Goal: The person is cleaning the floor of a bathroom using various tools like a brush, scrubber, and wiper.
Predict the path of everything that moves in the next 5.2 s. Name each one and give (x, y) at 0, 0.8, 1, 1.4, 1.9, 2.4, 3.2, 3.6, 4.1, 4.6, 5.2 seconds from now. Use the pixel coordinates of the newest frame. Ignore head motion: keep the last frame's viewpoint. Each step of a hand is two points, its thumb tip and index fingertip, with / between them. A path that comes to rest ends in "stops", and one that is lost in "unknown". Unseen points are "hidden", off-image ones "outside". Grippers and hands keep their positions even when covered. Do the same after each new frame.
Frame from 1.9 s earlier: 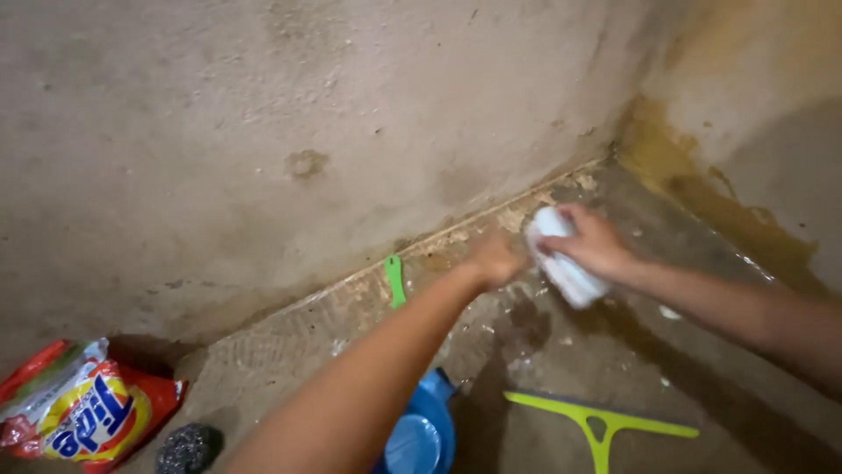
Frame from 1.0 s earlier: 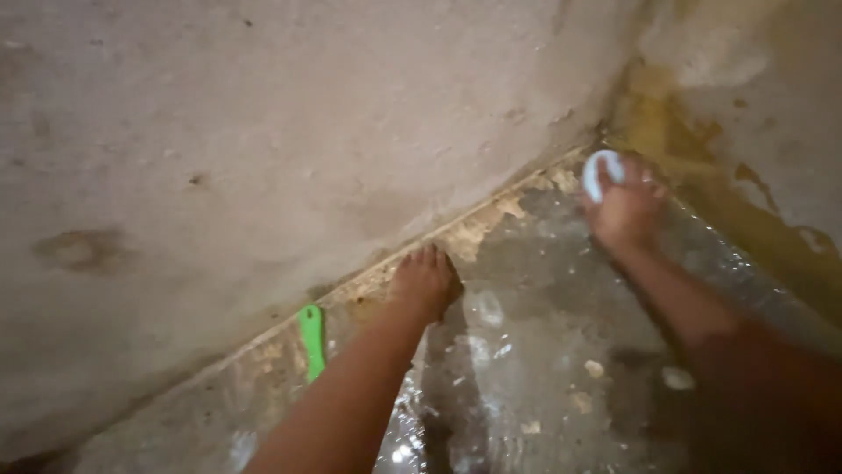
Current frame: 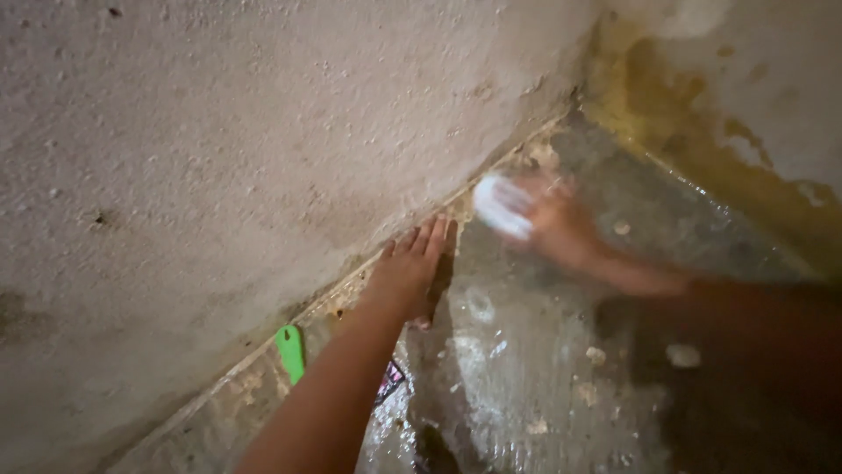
white oval scrub brush: (508, 208) (506, 243) (595, 145) (585, 185) (635, 187) (552, 167) (327, 286) (445, 229) (560, 201) (581, 225) (659, 269)
left hand: (423, 331)/(440, 221) (431, 329)/(446, 227) (430, 328)/(449, 227) (444, 276)/(463, 231) (451, 277)/(457, 251) (406, 308)/(389, 278) (278, 318)/(280, 291) (321, 327)/(315, 291) (385, 317)/(387, 295) (420, 311)/(421, 294) (508, 346)/(505, 326)
right hand: (509, 236)/(496, 193) (511, 264)/(495, 227) (579, 170)/(584, 127) (570, 214)/(588, 165) (620, 212)/(626, 171) (524, 191)/(539, 150) (333, 314)/(308, 271) (423, 261)/(460, 219) (529, 227)/(551, 184) (560, 252)/(566, 205) (624, 297)/(631, 254)

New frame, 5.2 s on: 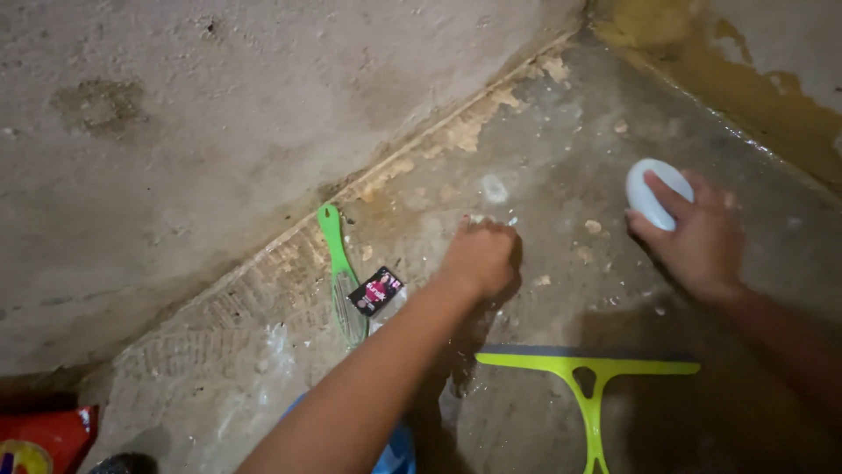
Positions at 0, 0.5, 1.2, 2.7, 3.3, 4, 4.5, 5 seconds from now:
white oval scrub brush: (660, 195) (654, 192) (620, 133) (672, 220) (607, 241) (509, 258) (692, 206) outside
left hand: (512, 271)/(509, 253) (546, 238)/(539, 215) (569, 218)/(569, 175) (569, 247)/(576, 219) (596, 255)/(594, 235) (584, 241)/(577, 223) (617, 274)/(628, 231) (641, 272)/(650, 242)
right hand: (625, 223)/(634, 181) (624, 210)/(643, 174) (596, 148)/(616, 113) (642, 233)/(666, 199) (601, 258)/(621, 234) (567, 281)/(590, 251) (670, 219)/(707, 193) outside

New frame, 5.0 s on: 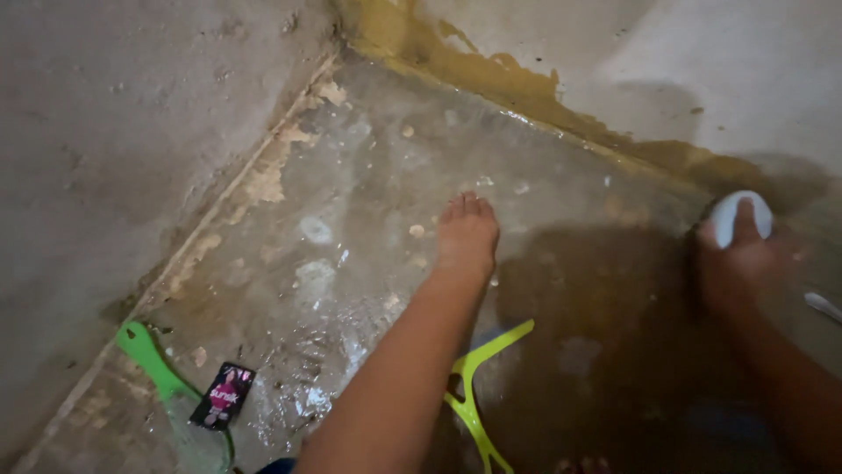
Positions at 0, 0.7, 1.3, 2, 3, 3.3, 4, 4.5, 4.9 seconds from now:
white oval scrub brush: (742, 224) (508, 169) (411, 174) (335, 203) (236, 231) (199, 208) (96, 348) (101, 272) (72, 324)
green long-handled brush: (171, 387) (171, 387) (171, 387) (171, 387) (171, 387) (115, 392) outside outside outside
left hand: (480, 233)/(478, 200) (362, 267)/(370, 244) (317, 264)/(305, 228) (282, 234)/(267, 207) (192, 278)/(169, 267) (158, 327)/(136, 320) (46, 355)/(15, 351) (71, 414)/(36, 378) outside/(53, 429)
right hand: (684, 241)/(714, 214) (476, 204)/(483, 160) (401, 203)/(391, 155) (334, 236)/(309, 188) (243, 260)/(219, 224) (193, 250)/(169, 193) (80, 395)/(71, 346) (109, 303)/(74, 262) (117, 361)/(37, 333)

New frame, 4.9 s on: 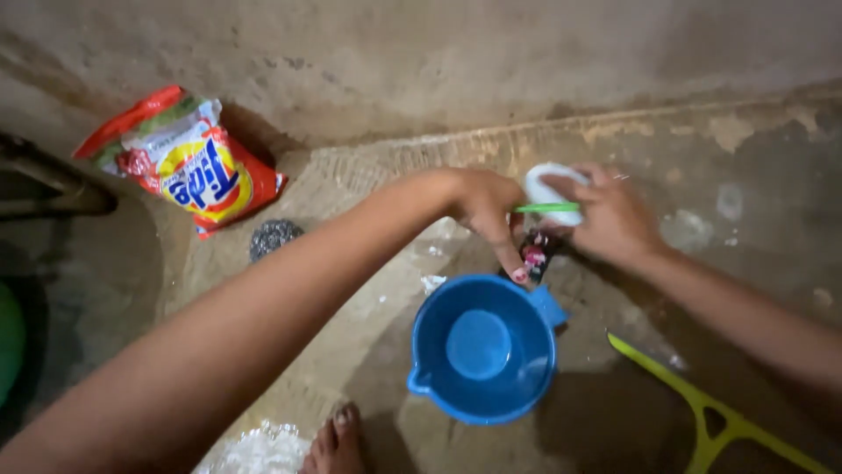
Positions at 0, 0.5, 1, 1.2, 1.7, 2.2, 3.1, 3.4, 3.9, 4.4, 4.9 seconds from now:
white oval scrub brush: (559, 194) (597, 155) (589, 198) (585, 216) (519, 212) (499, 165) (388, 200) (458, 154) (399, 204) (476, 201) (496, 220)
green long-handled brush: (520, 208) (471, 157) (560, 45) (561, 50) (569, 105) (328, 158) (171, 184) (135, 225) (105, 187) (61, 176) (60, 191)
blue plastic mug: (484, 348) (511, 233) (586, 127) (577, 121) (628, 146) (592, 197) stops
steel wool scrubber: (274, 238) (274, 238) (274, 238) (274, 238) (274, 238) (274, 238) (274, 238) (274, 238) (246, 224) (265, 187) (282, 200)
left hand: (510, 279)/(501, 242) (476, 191)/(467, 175) (553, 75)/(546, 64) (550, 63)/(546, 54) (586, 100)/(580, 93) (439, 144)/(434, 138) (274, 205)/(276, 195) (283, 241)/(290, 212) (284, 229)/(267, 206) (310, 188)/(285, 166) (325, 201)/(301, 175)
right hand: (547, 238)/(539, 181) (565, 179)/(584, 135) (567, 197)/(596, 164) (558, 229)/(584, 188) (447, 213)/(467, 190) (459, 189)/(478, 148) (345, 225)/(337, 187) (407, 188)/(416, 137) (360, 235)/(367, 196) (426, 229)/(438, 183) (439, 248)/(457, 198)

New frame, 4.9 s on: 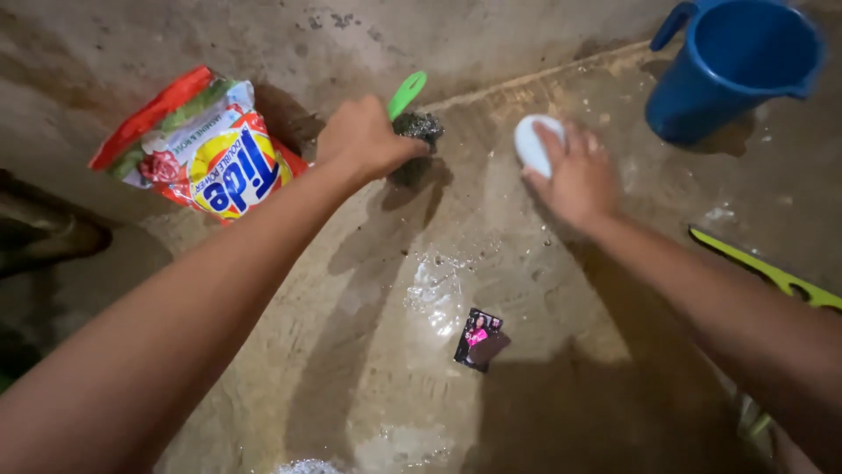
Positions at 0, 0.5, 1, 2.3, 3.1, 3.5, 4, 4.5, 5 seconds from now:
white oval scrub brush: (541, 147) (461, 191) stops
green long-handled brush: (392, 111) (377, 180) (372, 164) hidden (830, 424) (777, 413) outside hidden hidden
steel wool scrubber: (414, 145) (462, 138) (500, 132) hidden outside outside outside hidden hidden
left hand: (424, 147)/(379, 130) (455, 127)/(426, 166) (393, 136)/(399, 155) unknown
right hand: (526, 176)/(538, 121) (447, 175)/(458, 104) (485, 175)/(506, 84) unknown

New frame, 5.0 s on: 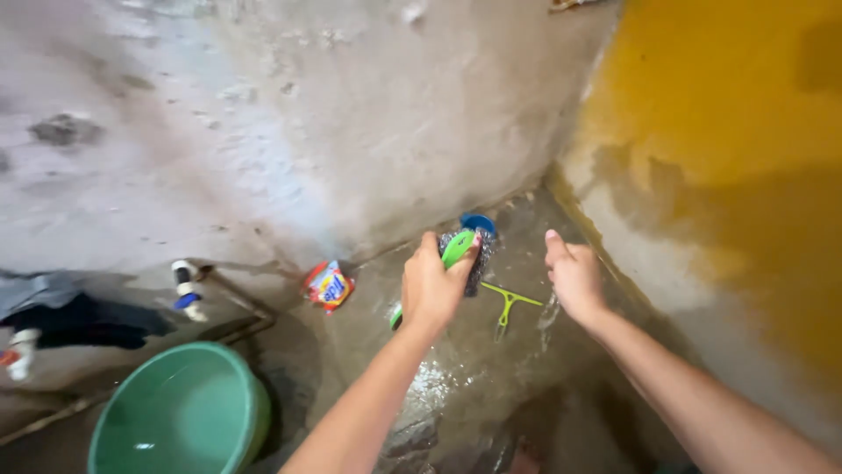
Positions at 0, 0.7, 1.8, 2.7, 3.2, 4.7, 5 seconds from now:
green long-handled brush: (439, 273) (245, 358) outside outside outside outside outside
steel wool scrubber: (468, 259) (286, 348) outside outside outside outside outside
beige sponge: hidden (341, 310) outside outside outside outside hidden
left hand: (478, 239)/(440, 250) (263, 326)/(251, 349) outside outside outside outside outside
right hand: (552, 233)/(551, 268) (357, 306)/(344, 279) outside outside outside outside outside

